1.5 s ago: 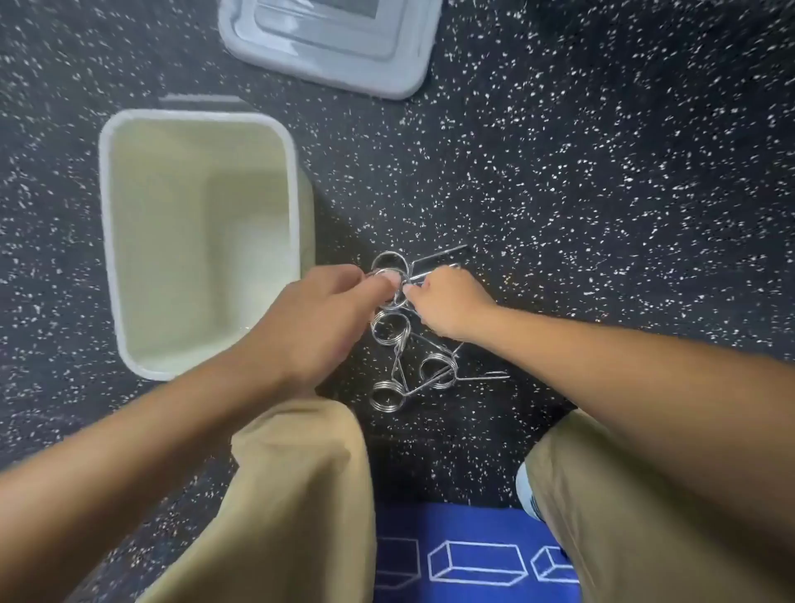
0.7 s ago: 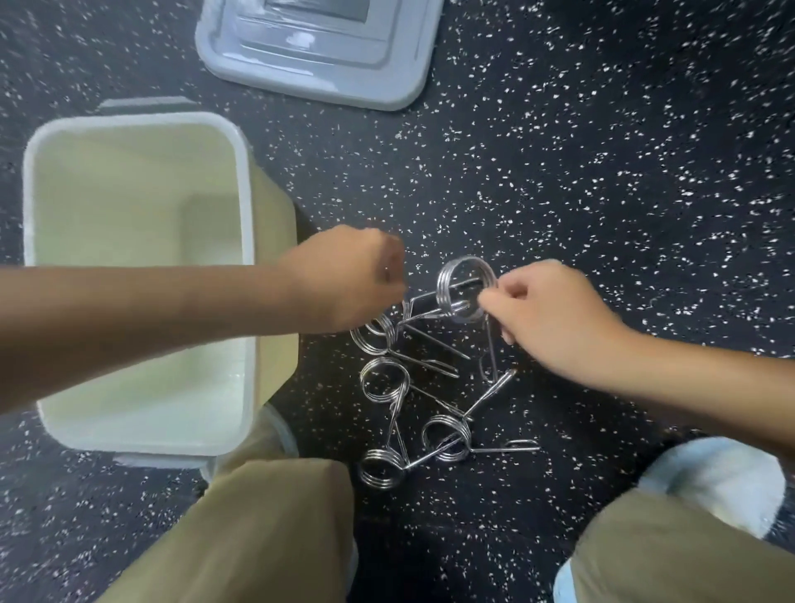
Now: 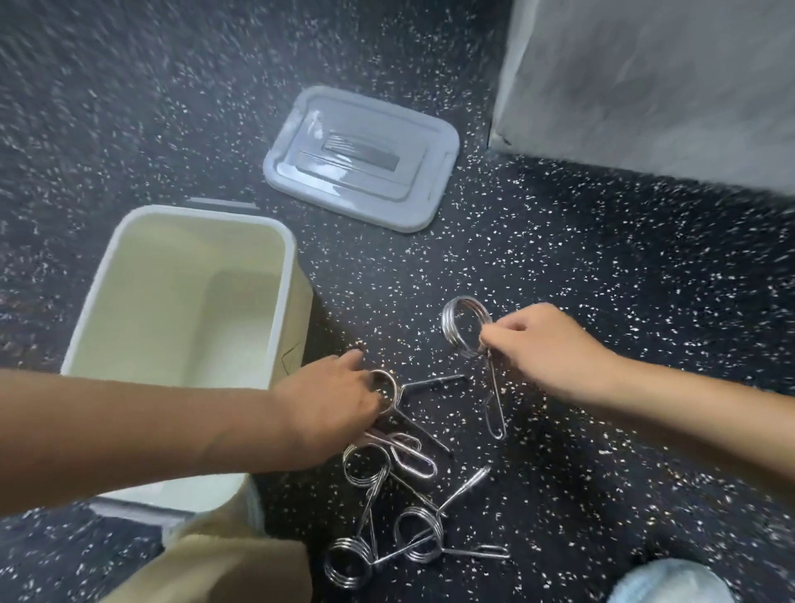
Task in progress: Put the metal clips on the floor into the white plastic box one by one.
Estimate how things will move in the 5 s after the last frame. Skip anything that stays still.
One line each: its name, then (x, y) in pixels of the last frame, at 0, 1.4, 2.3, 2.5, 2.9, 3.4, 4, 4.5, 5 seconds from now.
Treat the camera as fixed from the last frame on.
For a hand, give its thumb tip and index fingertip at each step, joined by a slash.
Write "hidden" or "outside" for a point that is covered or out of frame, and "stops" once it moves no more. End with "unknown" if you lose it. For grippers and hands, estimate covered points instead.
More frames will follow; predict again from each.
metal spring clip: (479, 346) (363, 315) (207, 284) (246, 305) (257, 318) (235, 317) (241, 314) stops
metal spring clip: (383, 440) (226, 407) (192, 420) stops
metal spring clip: (399, 398) (399, 398) (399, 398) (399, 398) (399, 398) (399, 398) (399, 398) (391, 398) (411, 346)
metal spring clip: (378, 474) (378, 474) (378, 474) (378, 474) (378, 474) (378, 474) (378, 474) (378, 471) (370, 442)
left hand: (372, 436)/(365, 412) (186, 414)/(198, 414) (180, 388)/(169, 393) (172, 388)/(166, 394) (172, 388)/(161, 402) (194, 387)/(186, 398) (351, 436)/(339, 436) (350, 456)/(344, 445) (323, 426)/(336, 425)
right hand: (481, 331)/(513, 353) (327, 292)/(330, 333) (173, 261)/(203, 277) (230, 288)/(238, 295) (247, 302)/(250, 307) (218, 290)/(221, 295) (377, 329)/(402, 332) (380, 385)/(407, 402) (412, 334)/(428, 363)

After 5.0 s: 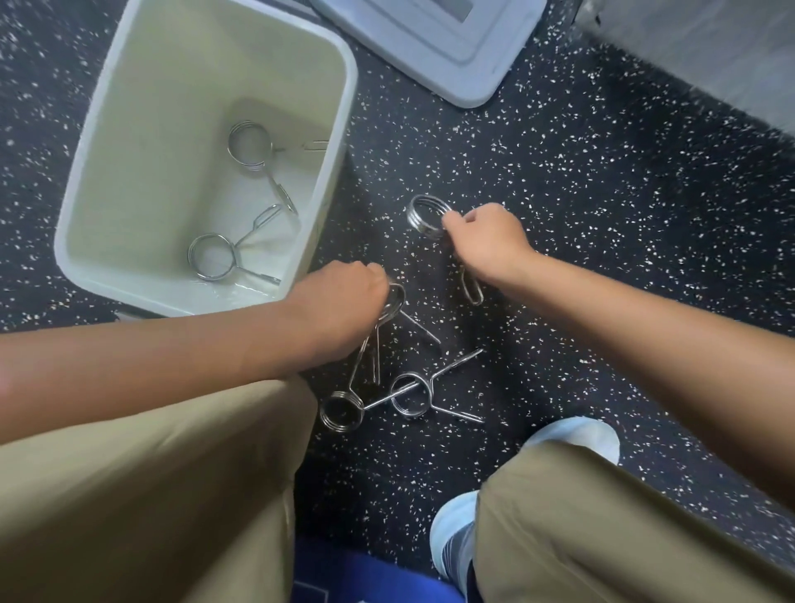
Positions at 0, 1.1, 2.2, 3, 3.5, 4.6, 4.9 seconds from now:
metal spring clip: (445, 230) (430, 166) (225, 77) (252, 152) (250, 140) stops
metal spring clip: (390, 312) (203, 208) (239, 220) stops
metal spring clip: (356, 403) (356, 403) (356, 403) (356, 403) (356, 403) (383, 391) (384, 346)
metal spring clip: (429, 393) (429, 393) (429, 393) (429, 393) (429, 393) (421, 389) (455, 347)
left hand: (350, 288)/(360, 290) (116, 183)/(140, 169) (199, 207)/(167, 205) (249, 247)/(231, 253) (370, 341)/(340, 331) (369, 408)/(361, 396) (364, 354)/(361, 353)
right hand: (451, 218)/(462, 249) (422, 141)/(447, 195) (168, 9)/(245, 51) (256, 117)/(258, 122) (290, 99)/(297, 102) (415, 380)/(417, 362) (448, 334)/(439, 325)

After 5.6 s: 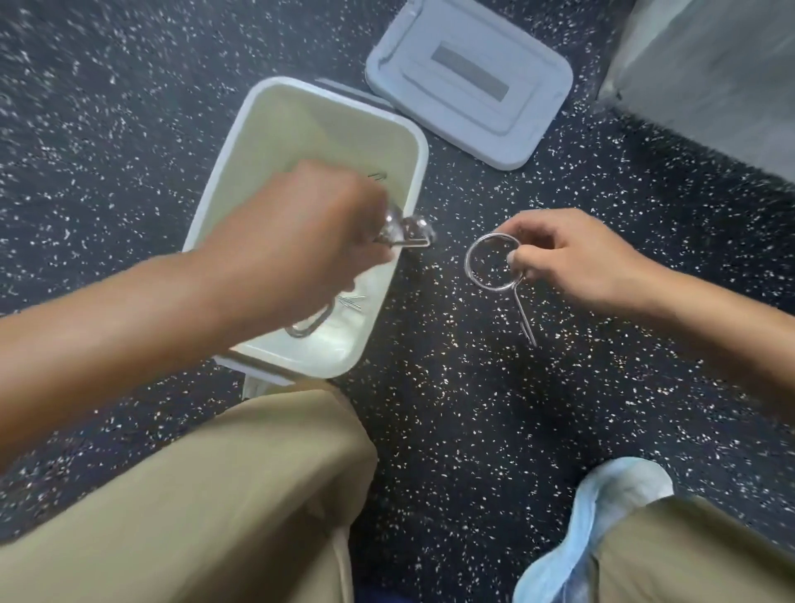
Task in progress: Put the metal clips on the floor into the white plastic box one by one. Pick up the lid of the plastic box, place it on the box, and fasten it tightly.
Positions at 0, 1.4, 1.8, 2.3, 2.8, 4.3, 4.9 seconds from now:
metal spring clip: (373, 255) (274, 266) (269, 271) (269, 271) (269, 271) (269, 271) hidden
metal spring clip: (512, 276) (311, 149) (300, 195) (306, 200) (315, 194) (315, 194) hidden
gray plastic box lid: (470, 76) (470, 76) (470, 76) (470, 76) (470, 76) (515, 80) (390, 203)
left hand: (391, 253)/(361, 251) (290, 248)/(252, 283) (285, 223)/(255, 266) (286, 219)/(254, 262) (299, 213)/(267, 259) (286, 211)/(263, 247) (244, 190)/(212, 234)
right hand: (514, 258)/(491, 256) (294, 151)/(305, 139) (316, 208)/(305, 208) (327, 187)/(319, 183) (424, 44)/(433, 54) (509, 71)/(543, 75) (369, 170)/(421, 184)

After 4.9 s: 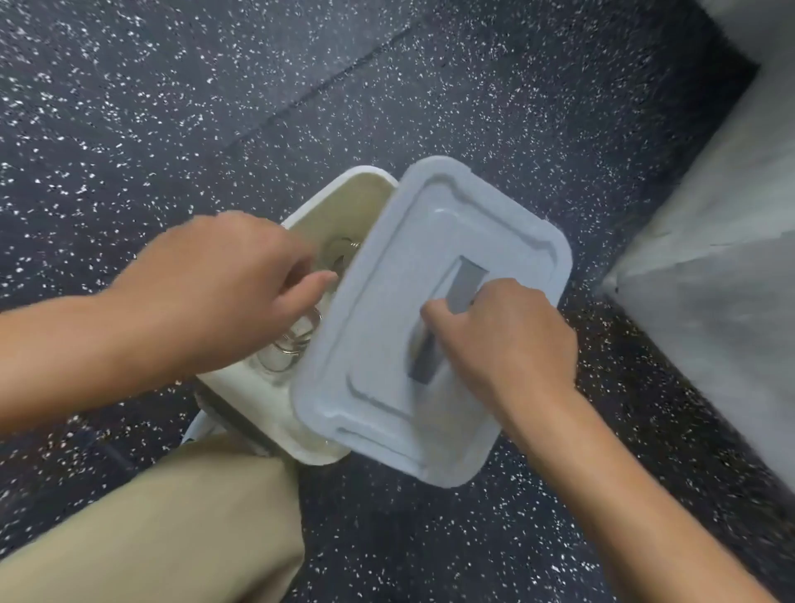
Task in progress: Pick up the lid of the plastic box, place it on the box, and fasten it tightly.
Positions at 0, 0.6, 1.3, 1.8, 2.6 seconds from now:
gray plastic box lid: (437, 321) (342, 312) (343, 308) (340, 305) (353, 305)
left hand: (336, 275)/(282, 295) (272, 274)/(223, 295) (243, 411)/(324, 345) (214, 409)/(316, 343) (331, 406)/(370, 358)
right hand: (439, 293)/(474, 320) (360, 272)/(384, 293) (415, 207)/(452, 204) (405, 205)/(439, 222) (437, 262)/(461, 224)

